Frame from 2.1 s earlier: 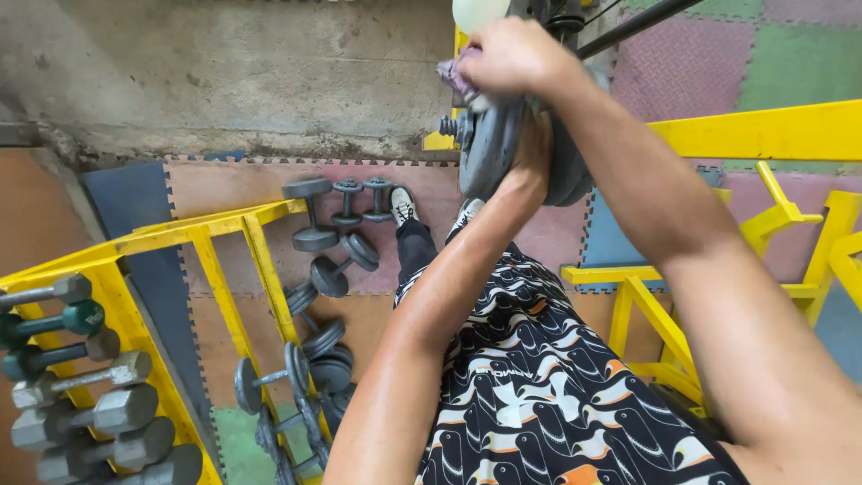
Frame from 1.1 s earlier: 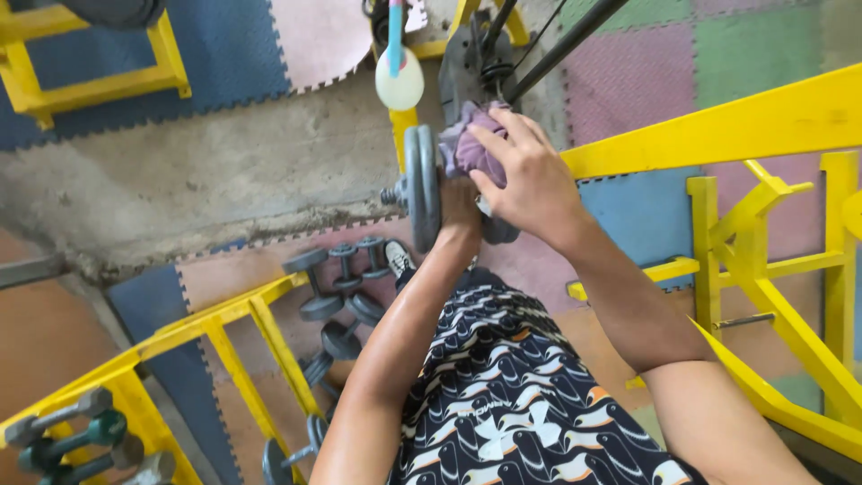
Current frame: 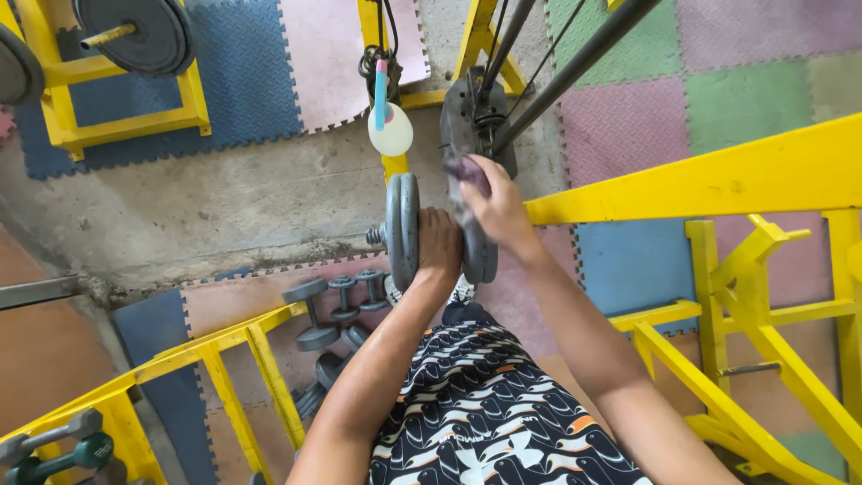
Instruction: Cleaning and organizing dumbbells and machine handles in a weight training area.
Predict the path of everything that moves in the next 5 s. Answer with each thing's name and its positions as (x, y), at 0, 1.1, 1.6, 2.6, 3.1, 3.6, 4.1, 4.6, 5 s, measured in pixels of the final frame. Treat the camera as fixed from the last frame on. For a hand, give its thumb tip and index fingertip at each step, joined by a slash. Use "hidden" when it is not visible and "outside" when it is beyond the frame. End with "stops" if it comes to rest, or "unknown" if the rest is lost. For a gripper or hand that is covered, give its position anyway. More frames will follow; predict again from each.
large grey plate dumbbell: (439, 236) (443, 215) (441, 220) (402, 258) (363, 367) (315, 443) (268, 438) (269, 419) (272, 421)
left hand: (452, 237)/(442, 221) (457, 234)/(455, 219) (461, 229)/(461, 229) (439, 257)/(429, 248) (383, 334)/(374, 327) (336, 397)/(331, 392) (287, 398)/(282, 398) (277, 394)/(276, 393) (275, 393)/(279, 390)
right hand: (462, 192)/(459, 171) (438, 257)/(435, 249) (451, 241)/(434, 244) (424, 263)/(422, 255) (389, 342)/(373, 329) (344, 412)/(334, 407) (291, 412)/(281, 410) (281, 401)/(275, 404) (276, 411)/(267, 412)

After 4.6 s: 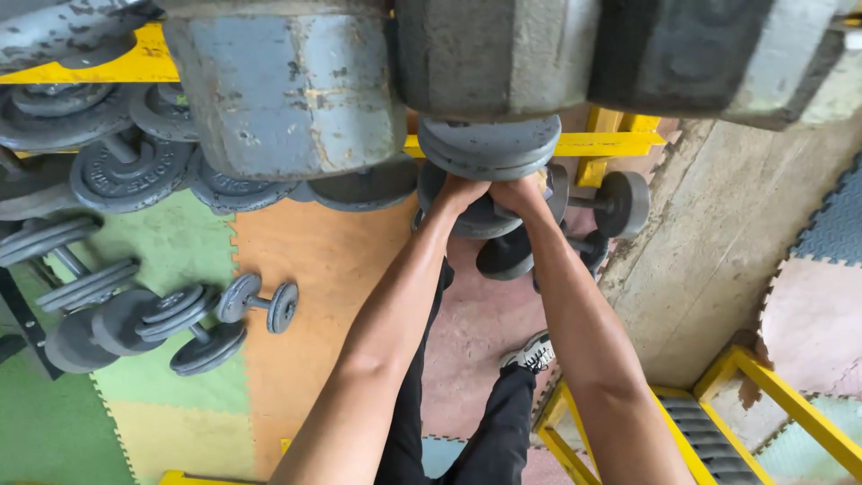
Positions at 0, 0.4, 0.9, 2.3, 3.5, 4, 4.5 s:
large grey plate dumbbell: (488, 178) (478, 172) (477, 194) (475, 206) (467, 151) (456, 172) (456, 172)
purple cleaning cloth: hidden hidden hidden hidden (496, 206) (462, 347) (351, 420)
left hand: (499, 160)/(488, 136) (493, 141)/(482, 125) (488, 145)/(478, 128) (460, 132)/(468, 117) (467, 195)/(433, 166) (440, 331)/(404, 300) (286, 436)/(264, 421)
right hand: (486, 168)/(483, 149) (474, 157)/(475, 129) (472, 157)/(472, 132) (464, 148)/(463, 119) (482, 221)/(496, 186) (451, 358)/(463, 333) (319, 420)/(332, 400)

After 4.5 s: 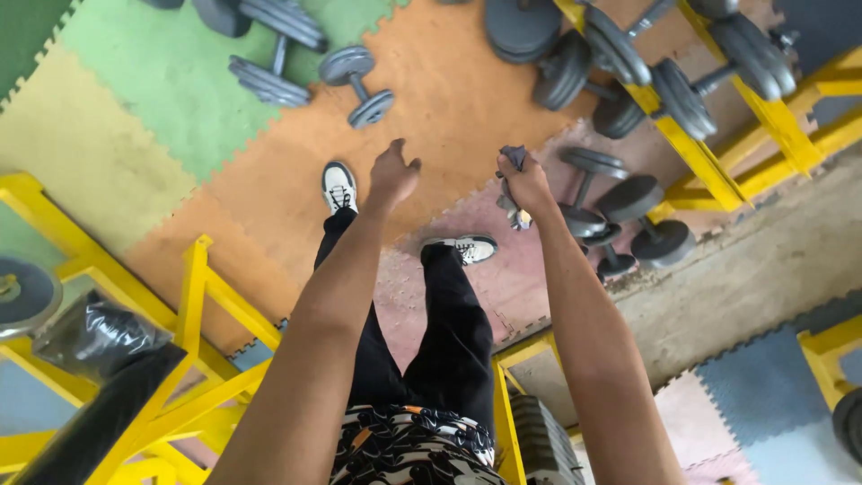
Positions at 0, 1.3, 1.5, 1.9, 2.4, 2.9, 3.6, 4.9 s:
small grey plate dumbbell: (357, 86) (357, 86) (357, 86) (354, 104) (341, 112) (329, 132) (262, 159) outside
purple cleaning cloth: (513, 178) (377, 110) (379, 109) (377, 123) (376, 130) (369, 139) (375, 200) outside
left hand: (418, 162)/(399, 140) (346, 109)/(347, 115) (364, 107)/(353, 112) (366, 105)/(367, 110) (356, 113)/(354, 116) (345, 135)/(343, 139) (289, 169)/(294, 168) outside
right hand: (500, 155)/(503, 156) (369, 109)/(384, 99) (375, 104)/(389, 95) (372, 121)/(385, 113) (370, 126)/(383, 118) (361, 135)/(377, 130) (373, 188)/(377, 186) outside

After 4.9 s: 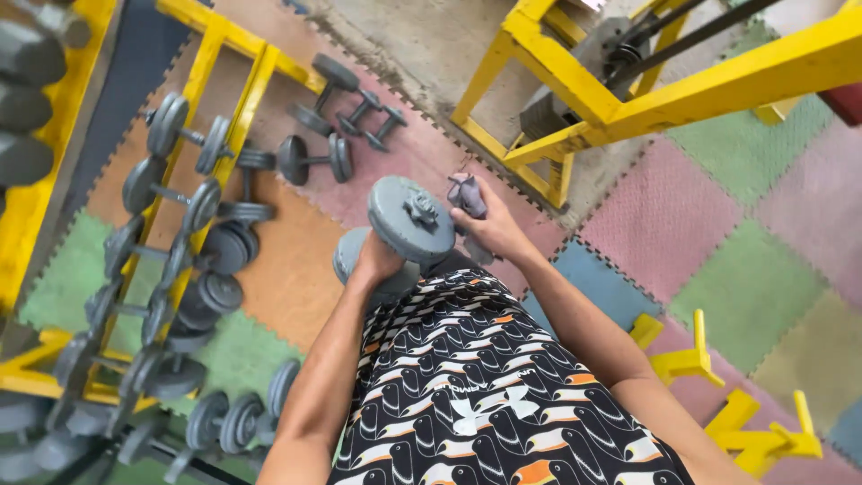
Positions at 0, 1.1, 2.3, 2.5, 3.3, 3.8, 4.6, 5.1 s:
small grey plate dumbbell: (393, 240) outside (587, 3) stops
purple cleaning cloth: (469, 202) (595, 71) (605, 94) (602, 103) outside outside (605, 45) (601, 82)
left hand: (408, 241)/(410, 226) (545, 55)/(536, 40) (558, 64)/(558, 52) (557, 59)/(558, 53) (572, 59)/(566, 55) (579, 58)/(574, 54) (572, 58)/(564, 56) (572, 56)/(567, 55)
right hand: (452, 216)/(458, 180) (591, 51)/(597, 54) (620, 63)/(601, 71) (624, 76)/(600, 79) outside outside (580, 54)/(639, 37) (605, 72)/(594, 81)

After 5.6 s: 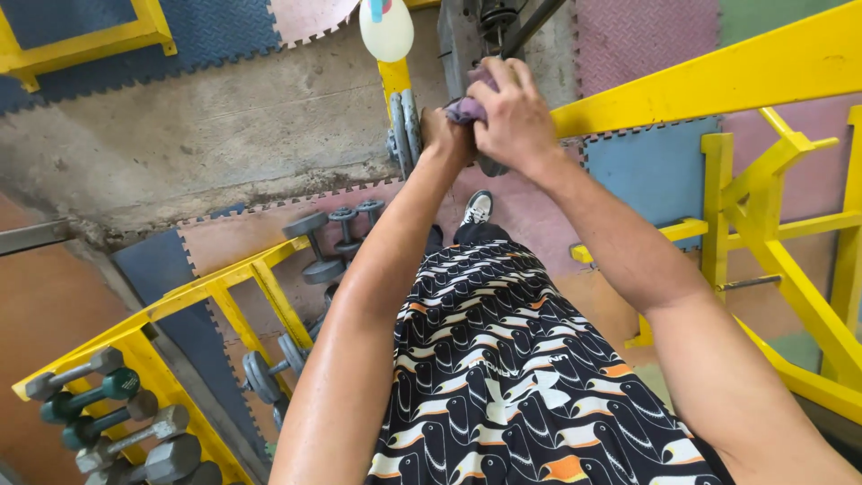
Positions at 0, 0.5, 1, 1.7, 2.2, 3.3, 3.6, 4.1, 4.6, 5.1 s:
purple cleaning cloth: (471, 100) (483, 101) (530, 62) (522, 149) (502, 98) (434, 149) (441, 202) (489, 59) (490, 65) (494, 67)
left hand: (474, 132)/(472, 125) (422, 133)/(421, 78) (436, 110)/(406, 82) (433, 104)/(404, 80) (407, 96)/(408, 82) (398, 104)/(389, 83) (400, 105)/(389, 83) (400, 107)/(389, 84) (471, 144)/(472, 146) (453, 110)/(470, 97)
right hand: (478, 120)/(471, 94) (487, 124)/(478, 100) (484, 118)/(486, 104) (497, 187)/(489, 164) (448, 129)/(444, 103) (436, 164)/(425, 147) (445, 171)/(437, 186) (478, 85)/(511, 42) (483, 89)/(512, 58) (487, 90)/(513, 55)

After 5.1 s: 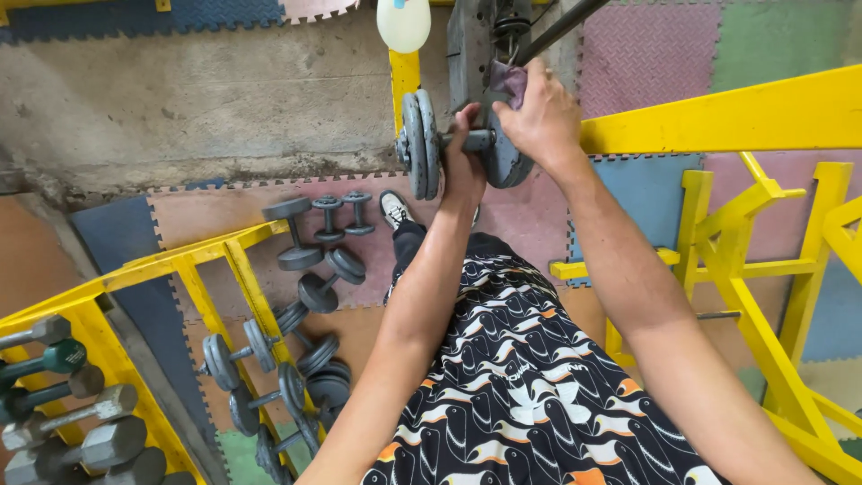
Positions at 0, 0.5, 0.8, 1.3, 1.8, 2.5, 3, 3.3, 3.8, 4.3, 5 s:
small grey plate dumbbell: (463, 140) (464, 149) (463, 157) (447, 182) (439, 148) (442, 136) (442, 143) stops
purple cleaning cloth: (508, 84) (523, 118) (521, 148) (513, 220) (532, 223) (497, 136) (492, 102) (496, 217) (518, 121) (492, 93) (518, 176)
left hand: (459, 119)/(477, 108) (443, 124)/(458, 137) (451, 127)/(457, 146) (456, 170)/(460, 167) (464, 169)/(451, 159) (471, 158)/(463, 148) (475, 145)/(465, 146) (473, 149)/(462, 147) stops
right hand: (498, 105)/(528, 74) (506, 133)/(541, 109) (500, 162)/(537, 141) (500, 226)/(513, 210) (539, 205)/(547, 197) (513, 130)/(521, 96) (497, 103)/(502, 78) (502, 209)/(519, 176) (541, 103)/(516, 107) (499, 72)/(484, 75) (502, 187)/(517, 145)

